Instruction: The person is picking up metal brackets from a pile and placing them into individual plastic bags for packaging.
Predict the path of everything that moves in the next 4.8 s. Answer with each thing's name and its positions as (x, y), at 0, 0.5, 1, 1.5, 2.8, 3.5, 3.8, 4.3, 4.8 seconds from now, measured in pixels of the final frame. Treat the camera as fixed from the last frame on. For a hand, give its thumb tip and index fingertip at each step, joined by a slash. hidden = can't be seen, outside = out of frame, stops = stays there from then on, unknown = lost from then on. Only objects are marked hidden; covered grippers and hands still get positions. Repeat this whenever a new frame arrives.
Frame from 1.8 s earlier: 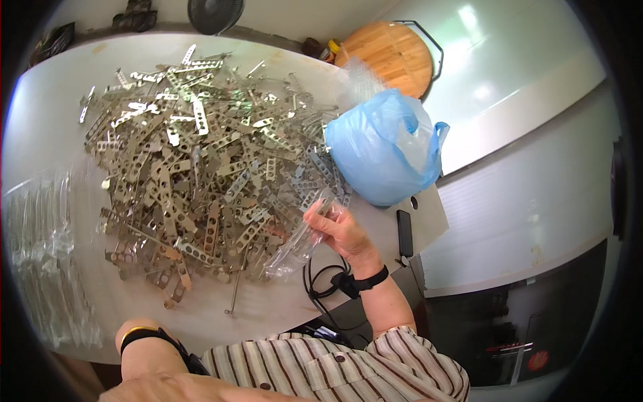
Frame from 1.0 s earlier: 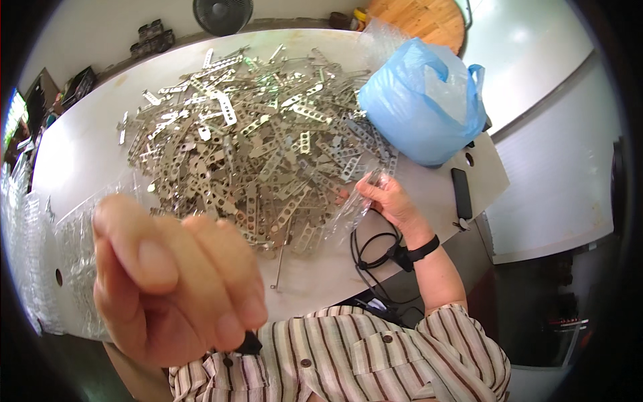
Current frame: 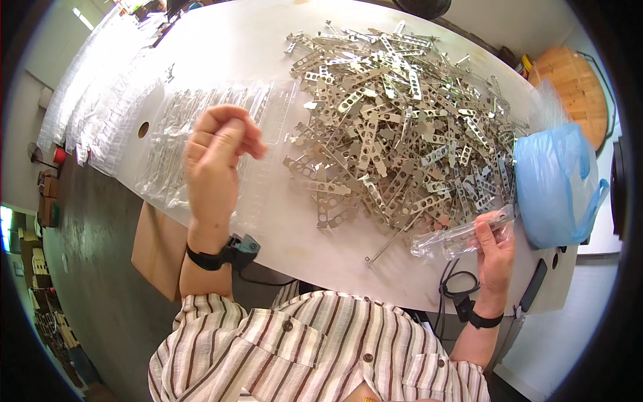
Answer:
clear plastic bag with metal bracket: (464, 235) (438, 235) (424, 228) (409, 220) (255, 185) (252, 186) (256, 188) stops
left hand: (240, 123)/(252, 115) (410, 265)/(411, 243) (404, 253)/(398, 247) (388, 250)/(386, 246) (253, 187)/(248, 180) (254, 185)/(250, 182) (266, 187)/(257, 177) (325, 224)/(321, 182) (327, 216)/(333, 181)
right hand: (482, 222)/(481, 221) (430, 237)/(433, 232) (414, 234)/(414, 224) (438, 219)/(435, 212) unknown

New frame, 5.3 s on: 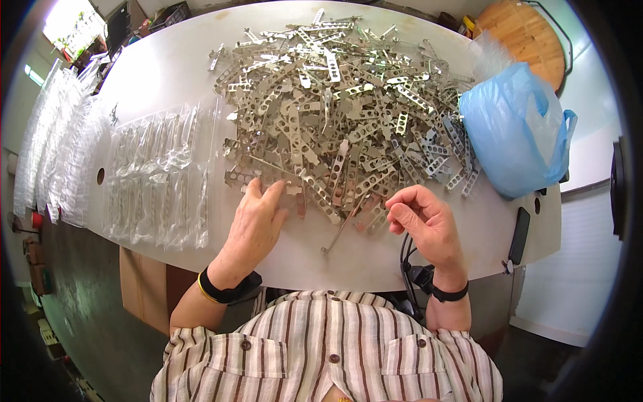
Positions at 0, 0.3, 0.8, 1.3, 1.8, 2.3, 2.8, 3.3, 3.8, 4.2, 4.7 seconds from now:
perforated metal bracket: hidden hidden hidden hidden hidden (363, 183) (379, 163) (383, 157) (368, 148) (380, 154) (375, 188)
left hand: (280, 211)/(279, 182) (287, 206)/(284, 178) (292, 200)/(286, 177) (328, 115)/(329, 122) (314, 120)/(319, 126) (318, 124)/(323, 131) (365, 169)/(368, 165) (360, 169)/(363, 176) (350, 153)/(362, 159) (344, 158)/(364, 162) (360, 192)/(375, 200)
right hand: (396, 206)/(392, 205) (386, 202)/(383, 201) (440, 142)/(434, 138) (375, 152)/(377, 146) (360, 166)/(374, 160) (362, 163)/(377, 165) (386, 139)/(390, 149) (400, 144)/(391, 126) (407, 139)/(403, 148) (419, 137)/(405, 154) (407, 144)/(405, 165)

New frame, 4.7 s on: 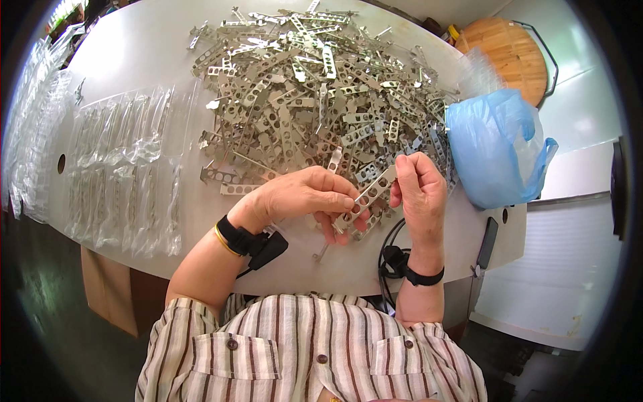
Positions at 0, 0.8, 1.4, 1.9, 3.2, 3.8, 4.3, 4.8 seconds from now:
perforated metal bracket: (368, 197) (356, 209) (331, 119) (332, 98) (351, 154) (364, 164) (362, 162) (360, 160)
perforated metal bracket: (328, 241) (328, 241) (328, 241) (328, 241) (393, 164) (404, 161) (393, 164) (381, 185)
left hand: (354, 201)/(365, 208) (353, 219)/(358, 217) (315, 98)/(328, 105) (326, 87)/(334, 98) (354, 131)/(354, 144) (370, 156)/(364, 166) stops
right hand: (404, 157)/(398, 176) (379, 163)/(378, 183) (347, 184)/(347, 188) (321, 207)/(329, 204) (401, 157)/(393, 169) (399, 162)/(393, 164) (408, 164)/(405, 158) (380, 187)/(379, 184)

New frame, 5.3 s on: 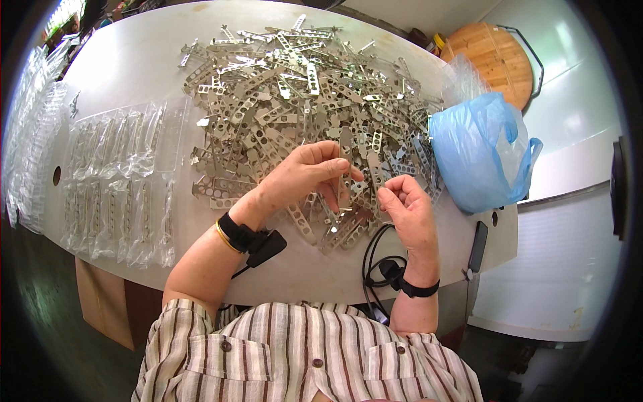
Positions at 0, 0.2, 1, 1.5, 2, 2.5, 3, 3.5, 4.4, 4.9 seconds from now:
perforated metal bracket: (345, 173) (347, 174) (347, 179) (345, 180) (347, 180) (346, 182) (346, 182) (350, 189) stops
perforated metal bracket: (379, 185) (384, 181) (382, 183) (377, 184) (378, 183) (380, 182) (377, 182) (361, 185) (373, 180) (363, 183)
left hand: (347, 159)/(350, 168) (347, 163)/(354, 172) (347, 167)/(348, 177) (347, 169)/(346, 180) (348, 171)/(347, 180) (347, 174)/(345, 180) (348, 174)/(347, 181) (351, 178)/(351, 186) (352, 178)/(359, 181) (350, 179)/(359, 181)
right hand: (380, 190)/(381, 192) (385, 186)/(387, 187) (380, 188)/(383, 189) (376, 188)/(378, 189) (376, 188)/(380, 189) (377, 186)/(382, 189) (376, 187)/(379, 188) (362, 193)/(364, 193) (376, 188)/(375, 186) (367, 192)/(367, 188)

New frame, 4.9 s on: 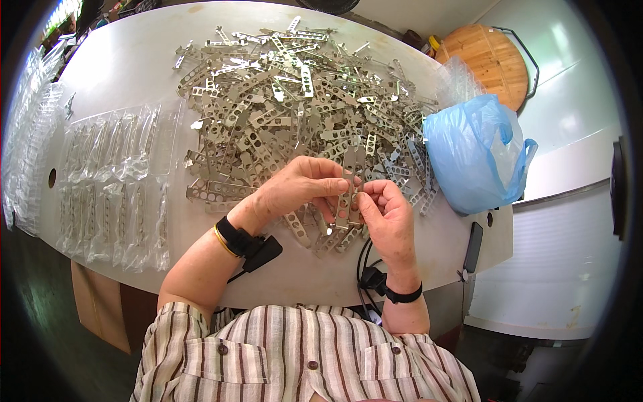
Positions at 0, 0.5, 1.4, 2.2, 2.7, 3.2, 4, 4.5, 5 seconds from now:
perforated metal bracket: (358, 186) (352, 190) (348, 190) stops

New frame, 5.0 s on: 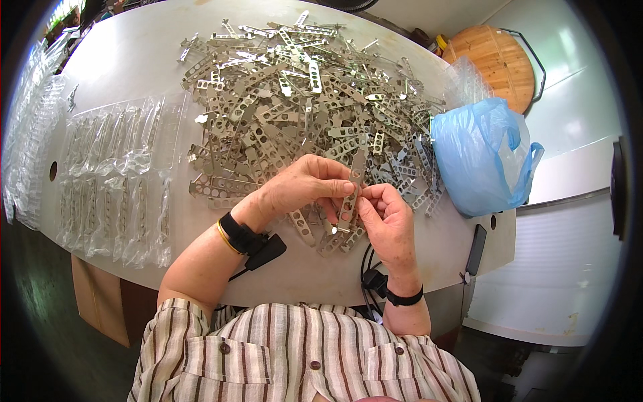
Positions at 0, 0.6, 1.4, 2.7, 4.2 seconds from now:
perforated metal bracket: (353, 192) (353, 192) hidden (354, 190) (370, 188)
left hand: (355, 185)/(358, 195) (355, 186)/(357, 196) (354, 187)/(358, 195) (353, 184)/(360, 186) (354, 182)/(356, 160)

